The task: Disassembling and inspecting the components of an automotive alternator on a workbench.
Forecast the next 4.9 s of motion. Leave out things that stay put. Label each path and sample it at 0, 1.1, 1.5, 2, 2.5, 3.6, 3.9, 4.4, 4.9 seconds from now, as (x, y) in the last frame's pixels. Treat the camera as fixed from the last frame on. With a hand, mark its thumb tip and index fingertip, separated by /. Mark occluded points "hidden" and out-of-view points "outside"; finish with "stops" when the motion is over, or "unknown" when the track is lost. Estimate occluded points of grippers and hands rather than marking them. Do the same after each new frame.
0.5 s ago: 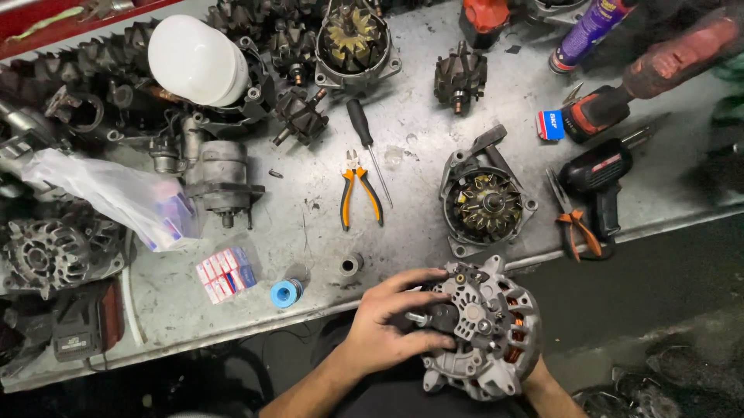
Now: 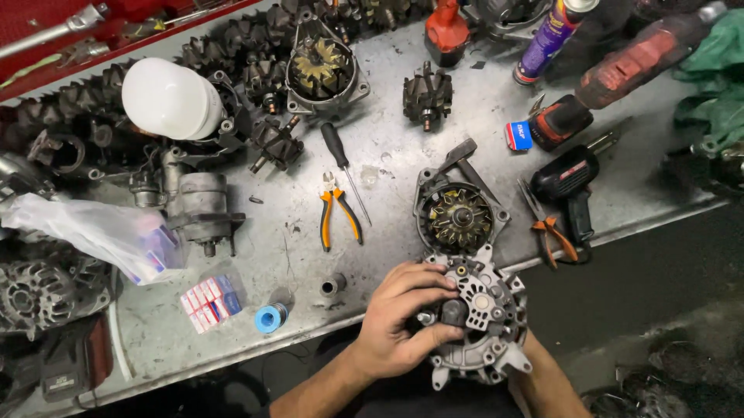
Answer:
silver alternator rear housing with stator: (474, 316) (465, 213) (459, 222) (461, 221) (462, 224) (464, 223) (466, 219) (464, 226) (457, 221)
alternator front housing with rotor: (459, 216) (459, 216) (459, 216) (459, 210) (460, 214) (464, 211) (465, 208) (464, 211) (451, 198)
left hand: (460, 334)/(453, 297) (483, 222)/(466, 204) (447, 235)/(416, 203) (420, 227)/(416, 206) (419, 236)/(418, 215) (421, 206)/(428, 193) (423, 203)/(431, 192) (425, 198)/(429, 196) (419, 193)/(423, 187)
right hand: (490, 330)/(486, 305) (500, 235)/(476, 186) (512, 238)/(487, 199) (508, 250)/(501, 218) (495, 271)/(503, 226) (485, 270)/(498, 194) (474, 270)/(500, 199) (497, 220)/(497, 191) (474, 171)/(468, 184)

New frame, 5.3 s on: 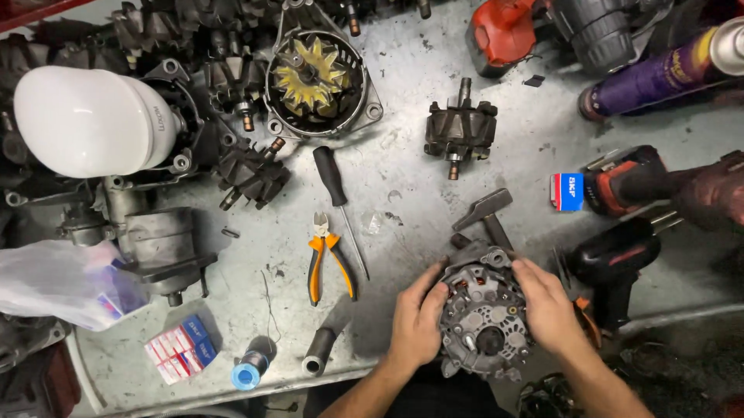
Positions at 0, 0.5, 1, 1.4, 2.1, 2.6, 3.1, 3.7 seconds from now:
silver alternator rear housing with stator: (484, 320) (487, 315) (485, 318) (479, 319) (487, 316) (490, 335) (474, 306) (485, 321)
alternator front housing with rotor: (481, 300) (483, 287) (482, 294) (481, 319) (493, 333) (500, 355) (481, 308) (485, 340)
left hand: (440, 291)/(443, 267) (443, 288)/(445, 262) (430, 293)/(439, 271) (464, 366)/(429, 281) (462, 390)/(435, 296) (435, 318)/(436, 296) (422, 280)/(436, 274) (474, 386)/(431, 301)
right hand: (520, 270)/(507, 261) (520, 256)/(492, 253) (522, 237)/(497, 266) (535, 284)/(521, 266) (494, 380)/(510, 318) (549, 279)/(520, 267) (515, 230)/(505, 249) (534, 339)/(539, 312)

